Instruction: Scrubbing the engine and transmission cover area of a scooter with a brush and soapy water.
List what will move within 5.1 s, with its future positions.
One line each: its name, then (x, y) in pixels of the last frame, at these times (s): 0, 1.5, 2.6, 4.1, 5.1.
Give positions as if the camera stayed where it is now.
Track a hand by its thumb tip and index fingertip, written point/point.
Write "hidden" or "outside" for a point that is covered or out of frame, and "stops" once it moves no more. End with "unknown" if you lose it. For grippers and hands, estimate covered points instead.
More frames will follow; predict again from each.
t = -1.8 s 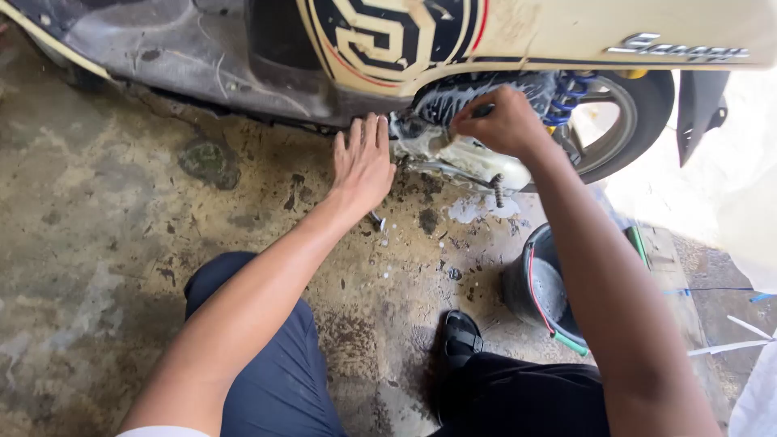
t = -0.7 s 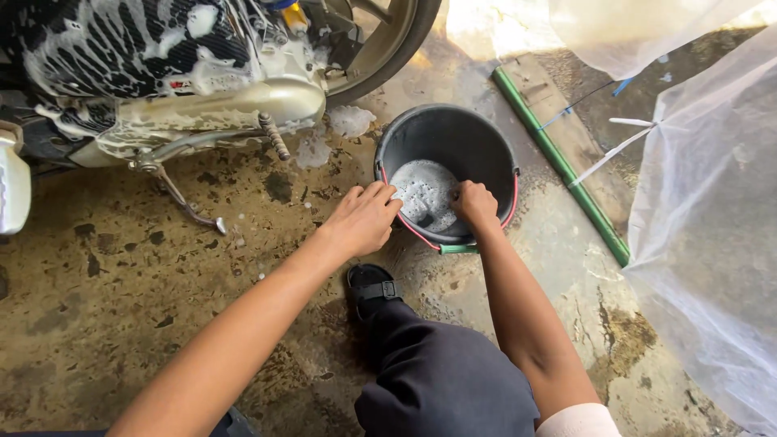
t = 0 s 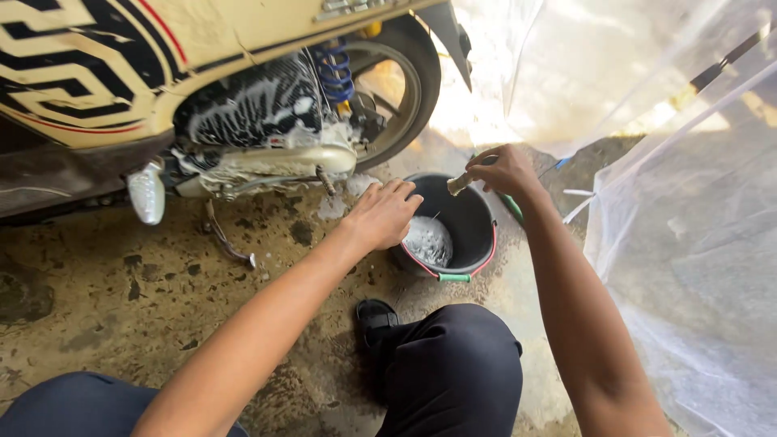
black-handled paintbrush: (471, 174) (430, 146) (429, 152) (421, 161) (417, 158)
left hand: (404, 223)/(413, 199) (383, 209)/(379, 168) (379, 215)/(378, 171) stops
right hand: (470, 175)/(469, 167) (419, 145)/(418, 144) (427, 151)/(425, 152) (424, 164)/(418, 162) (417, 162)/(406, 158)

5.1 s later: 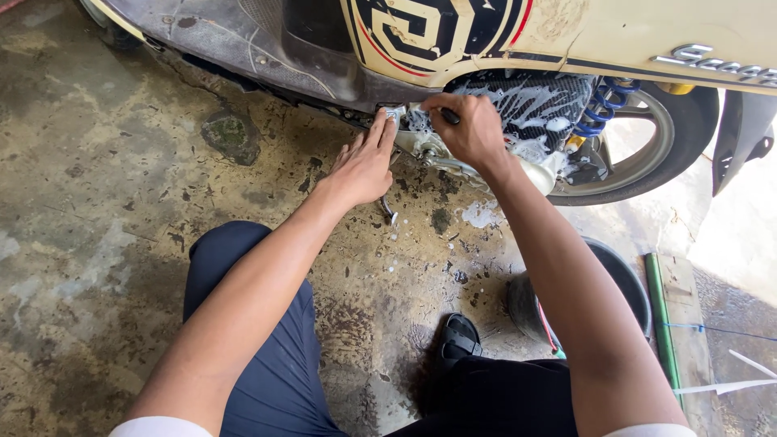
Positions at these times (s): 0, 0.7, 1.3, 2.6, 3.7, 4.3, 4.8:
black-handled paintbrush: (435, 112) (439, 114) (443, 114) (434, 128) (436, 125) (440, 127) (444, 127)
right hand: (434, 116)/(423, 111) (440, 119)/(433, 116) (441, 116)/(435, 116) (430, 137)/(423, 133) (436, 128)/(432, 128) (430, 135)/(440, 138) (445, 145)/(439, 144)

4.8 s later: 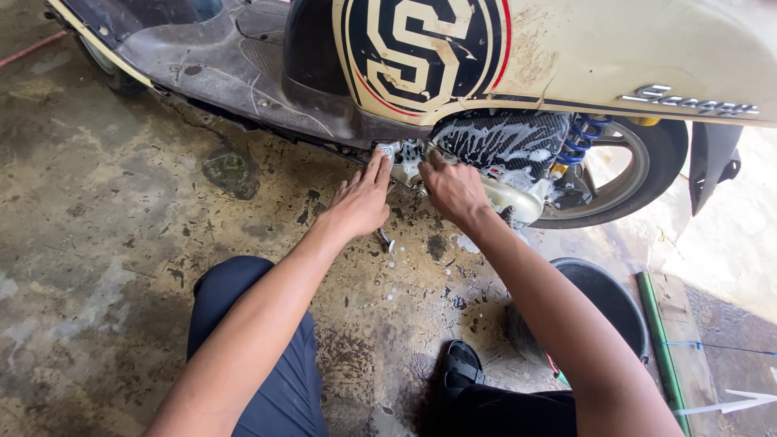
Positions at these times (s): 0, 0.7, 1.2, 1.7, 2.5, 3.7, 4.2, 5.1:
right hand: (437, 176)/(431, 175) (434, 173)/(427, 168) (430, 170)/(421, 166) (437, 157)/(430, 155) (436, 160)/(429, 158) (437, 162)/(430, 159) (445, 160)/(441, 153) (432, 162)/(425, 156)

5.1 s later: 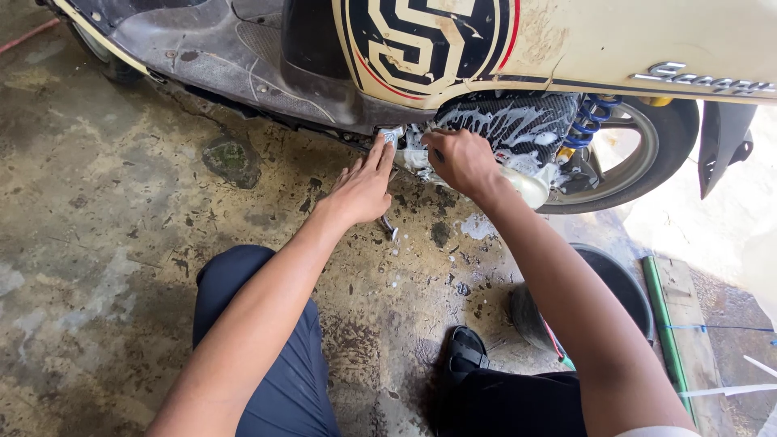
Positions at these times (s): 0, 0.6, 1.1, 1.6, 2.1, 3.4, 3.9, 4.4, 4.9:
right hand: (431, 149)/(424, 144) (430, 161)/(433, 161) (438, 172)/(440, 169) (446, 152)/(433, 144) (444, 145)/(438, 142) (431, 160)/(425, 157) (438, 153)/(434, 152) (437, 152)/(431, 146) (436, 152)/(431, 146)

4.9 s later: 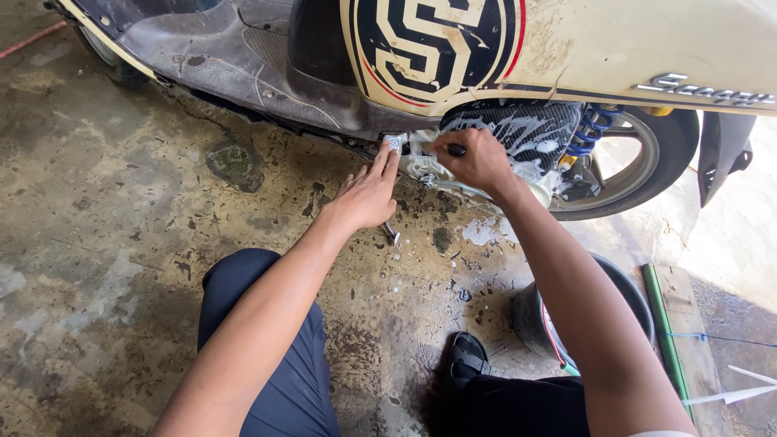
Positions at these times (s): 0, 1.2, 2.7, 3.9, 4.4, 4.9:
black-handled paintbrush: (441, 148) (443, 151) (461, 190) (425, 201) (405, 201) (422, 202)
right hand: (439, 156)/(433, 149) (441, 159)/(435, 153) (457, 192)/(454, 180) (423, 197)/(417, 185) (404, 204)/(401, 191) (417, 201)/(414, 186)

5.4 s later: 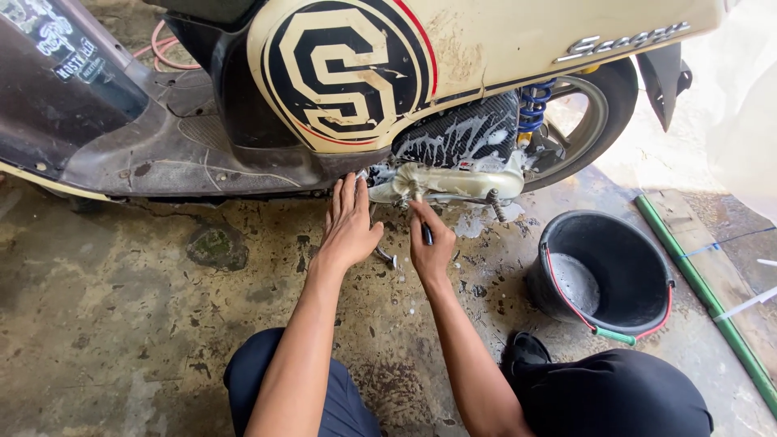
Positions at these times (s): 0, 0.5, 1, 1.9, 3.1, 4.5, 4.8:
black-handled paintbrush: (420, 209) (418, 205) (438, 199) (451, 207) (452, 209) (456, 207) (448, 205)
right hand: (416, 214)/(408, 202) (413, 209)/(406, 201) (435, 201)/(427, 192) (447, 208)/(439, 200) (448, 211)/(442, 205) (451, 203)/(445, 197) (444, 205)/(437, 196)

